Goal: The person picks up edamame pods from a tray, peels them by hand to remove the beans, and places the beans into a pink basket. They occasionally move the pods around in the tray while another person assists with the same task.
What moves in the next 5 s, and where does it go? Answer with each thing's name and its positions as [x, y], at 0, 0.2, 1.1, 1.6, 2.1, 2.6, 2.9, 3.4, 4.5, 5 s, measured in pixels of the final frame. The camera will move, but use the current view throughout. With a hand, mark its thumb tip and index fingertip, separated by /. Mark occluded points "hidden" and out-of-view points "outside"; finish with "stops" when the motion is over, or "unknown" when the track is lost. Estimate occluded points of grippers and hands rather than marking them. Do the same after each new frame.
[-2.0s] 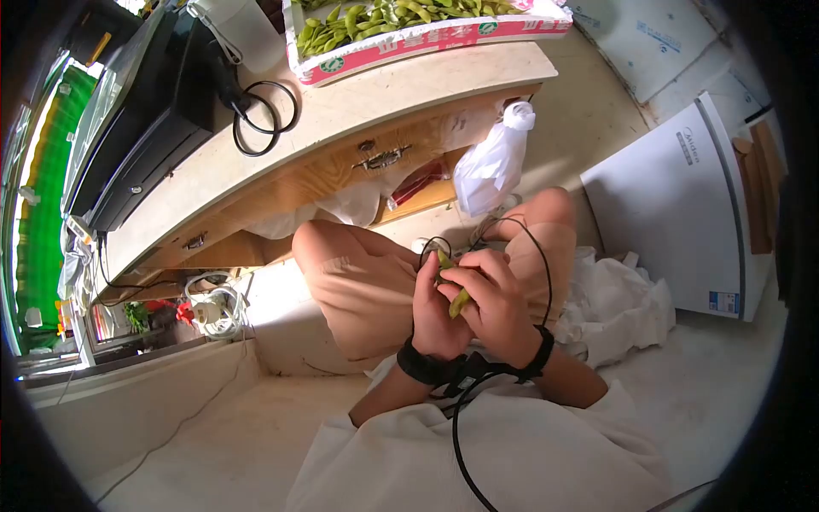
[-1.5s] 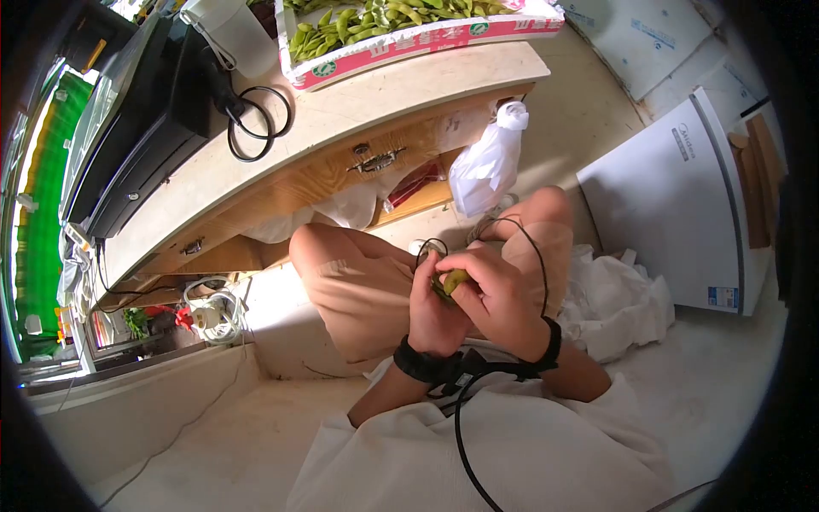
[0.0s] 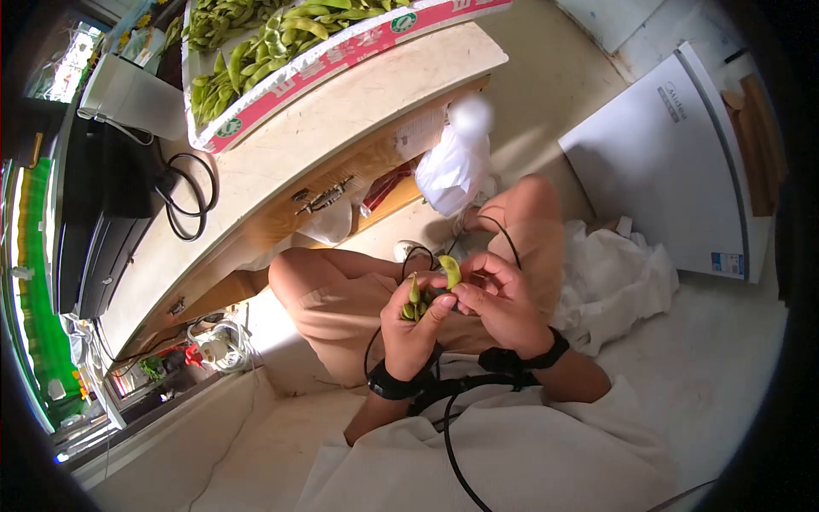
bunch of green edamame pods: [413, 303] [399, 301] [397, 297] [409, 312] [396, 302] [396, 308] [397, 314] [416, 317] [333, 307] [342, 322]
green edamame pod: [450, 271] [438, 268] [438, 269] [446, 272] [444, 275] [434, 274] [439, 274] [441, 278] [442, 252] hidden
left hand: [449, 298]/[445, 284] [433, 291]/[429, 280] [431, 290]/[432, 281] [440, 301]/[435, 285] [424, 291]/[433, 287] [424, 292]/[425, 284] [424, 298]/[428, 284] [427, 304]/[427, 279] [358, 291]/[369, 283] [366, 308]/[372, 305]
right hand: [460, 289]/[457, 274] [454, 287]/[447, 281] [444, 283]/[447, 283] [451, 289]/[456, 287] [442, 289]/[439, 286] [453, 286]/[447, 286] [433, 293]/[433, 291] [442, 298]/[432, 285] [446, 211]/[438, 215] outside

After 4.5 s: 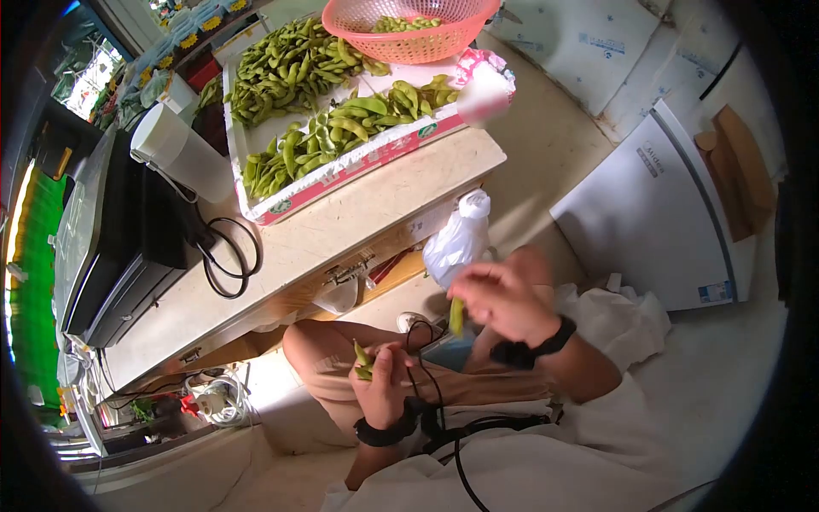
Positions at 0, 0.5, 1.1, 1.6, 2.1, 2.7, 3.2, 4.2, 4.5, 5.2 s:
bunch of green edamame pods: [363, 364] [369, 377] [384, 375] [422, 376] [414, 372] stops
green edamame pod: hidden hidden hidden hidden [449, 352] [441, 355] [437, 341] [441, 340] [437, 341] [447, 344]
left hand: [385, 350]/[394, 344] [390, 364]/[395, 363] [407, 365]/[416, 363] [446, 374]/[449, 375] [436, 369]/[437, 368] [435, 363]/[439, 358] [439, 362]/[430, 358] [442, 361]/[433, 353] [429, 355]/[429, 352] [434, 358]/[433, 358]
right hand: [460, 285]/[454, 288] [457, 67]/[454, 69] [446, 256]/[436, 255] [437, 366]/[433, 360] [467, 339]/[461, 332] [450, 342]/[446, 339] [450, 348]/[449, 349] [446, 354]/[448, 352] [443, 353]/[444, 353] [443, 357]/[442, 357]

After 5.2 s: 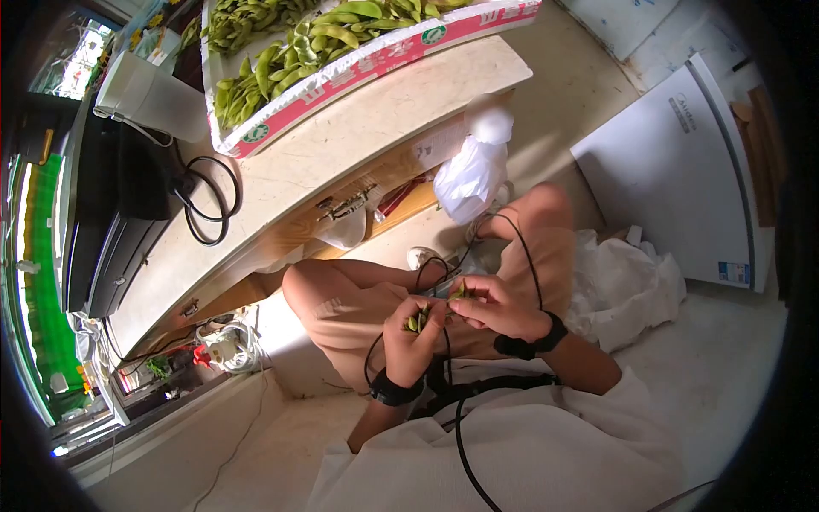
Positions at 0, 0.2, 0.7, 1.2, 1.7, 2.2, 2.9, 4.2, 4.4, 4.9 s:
bunch of green edamame pods: [417, 320] [426, 322] [421, 324] [431, 322] [413, 320] [424, 329] [403, 312] [427, 326] [414, 326] [398, 332]
green edamame pod: [458, 292] [458, 300] [459, 296] [460, 297] [442, 286] [455, 287] [450, 284] [457, 285] [448, 289] [447, 301]
left hand: [442, 308]/[441, 307] [445, 312]/[441, 307] [441, 315]/[439, 305] [448, 312]/[445, 302] [430, 308]/[428, 294] [446, 316]/[438, 299] [425, 304]/[431, 302] [440, 315]/[436, 304] [428, 314]/[425, 302] [420, 317]/[419, 314]
right hand: [452, 307]/[451, 307] [463, 299]/[455, 301] [447, 310]/[446, 302] [462, 299]/[451, 304] [457, 304]/[450, 302] [457, 295]/[450, 301] [450, 302]/[450, 305] [459, 312]/[450, 306] [463, 310]/[454, 312] [464, 287]/[460, 293]

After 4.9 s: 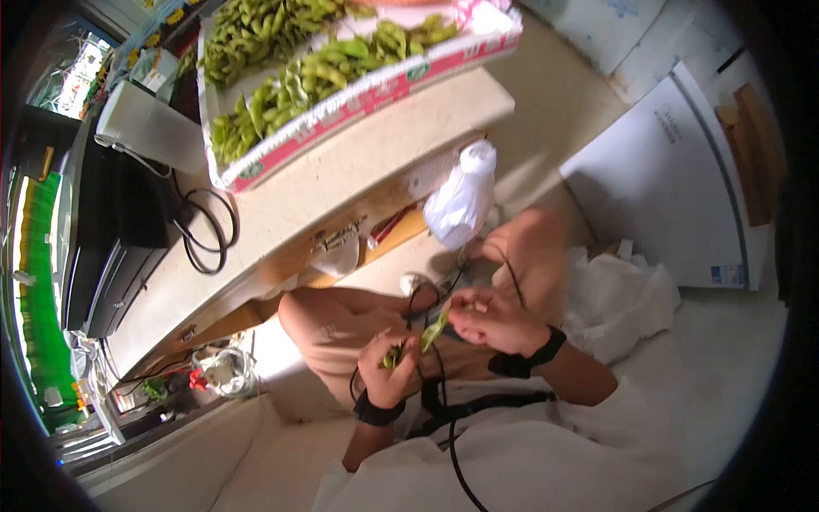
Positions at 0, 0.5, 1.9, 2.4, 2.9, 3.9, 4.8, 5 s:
bunch of green edamame pods: [390, 357] [361, 358] [420, 351] [395, 349] [396, 345] [420, 354] [391, 343] [398, 346]
green edamame pod: [436, 326] [455, 144] hidden hidden hidden hidden hidden hidden
green edamame pod: hidden hidden hidden [437, 338] [430, 320] [435, 320] [423, 325] [428, 327]
handful of shelled edamame beans: hidden hidden [461, 328] [474, 309] [464, 323] [465, 319] [468, 319] [459, 329]
left hand: [411, 342]/[410, 339] [379, 339]/[386, 331] [445, 352]/[440, 337] [423, 342]/[435, 336] [427, 336]/[420, 329] [436, 342]/[426, 328] [412, 331]/[415, 333] [419, 336]/[421, 333]
right hand: [452, 313]/[448, 318] [490, 144]/[480, 137] [438, 347]/[436, 339] [448, 320]/[446, 319] [439, 332]/[438, 329] [443, 327]/[447, 325] [440, 325]/[438, 324] [431, 338]/[428, 319]

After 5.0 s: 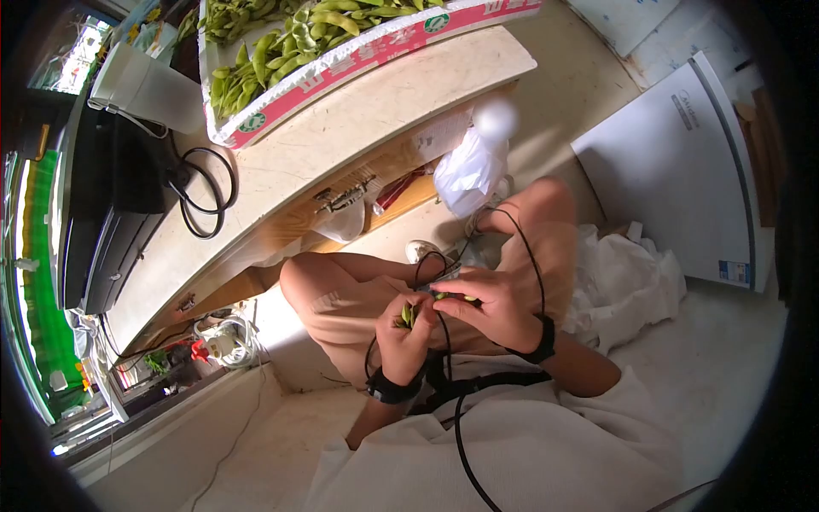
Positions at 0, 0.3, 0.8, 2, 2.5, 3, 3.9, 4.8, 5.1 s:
bunch of green edamame pods: [406, 315] [409, 320] [407, 316] [417, 324] [434, 333] [431, 332] [387, 330] [376, 335] [416, 323]
green edamame pod: [439, 296] [440, 301] [446, 299] [445, 308] [445, 305] [447, 310] [436, 307] hidden hidden
handful of shelled edamame beans: [472, 300] [473, 306] [488, 288] [474, 301] [475, 299] [478, 304] hidden hidden hidden
left hand: [428, 305]/[431, 302] [433, 310]/[436, 307] [435, 307]/[427, 299] [442, 312]/[427, 305] [451, 325]/[436, 318] [450, 325]/[432, 314] [417, 316]/[398, 315] [400, 325]/[389, 320] [433, 321]/[435, 310]
right hand: [442, 308]/[439, 287] [447, 306]/[440, 293] [487, 259]/[477, 290] [452, 310]/[451, 300] [458, 314]/[451, 300] [457, 309]/[458, 299] [457, 301]/[448, 304] outside [435, 277]/[427, 284]

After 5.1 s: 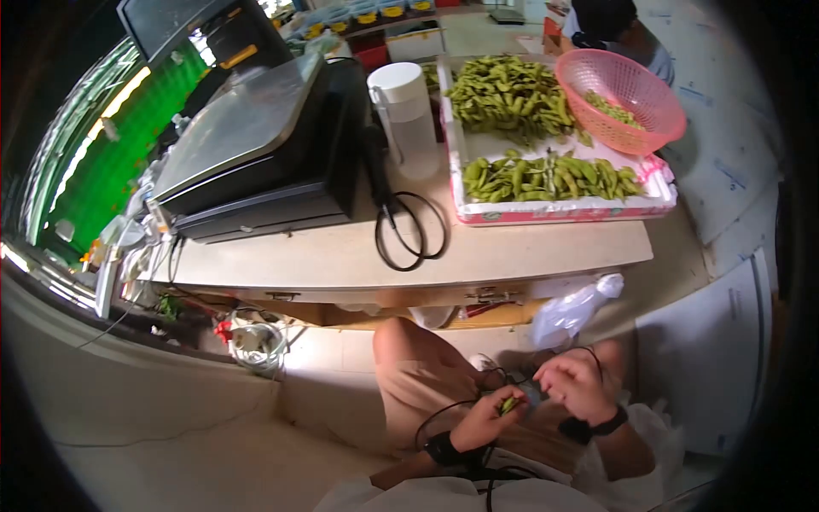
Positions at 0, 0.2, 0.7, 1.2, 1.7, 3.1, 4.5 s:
handful of shelled edamame beans: hidden hidden [554, 406] [573, 394] [562, 401] [557, 402] hidden
left hand: [522, 408]/[526, 401] [522, 415]/[527, 405] [528, 417]/[544, 388] [534, 403]/[538, 399] [533, 402]/[529, 397] [533, 406]/[533, 398] [526, 393]/[527, 389]
right hand: [549, 374]/[539, 378] [529, 400]/[523, 395] [541, 412]/[540, 406] [553, 399]/[555, 392] [546, 400]/[543, 398] [539, 406]/[541, 403] [534, 401]/[526, 408]

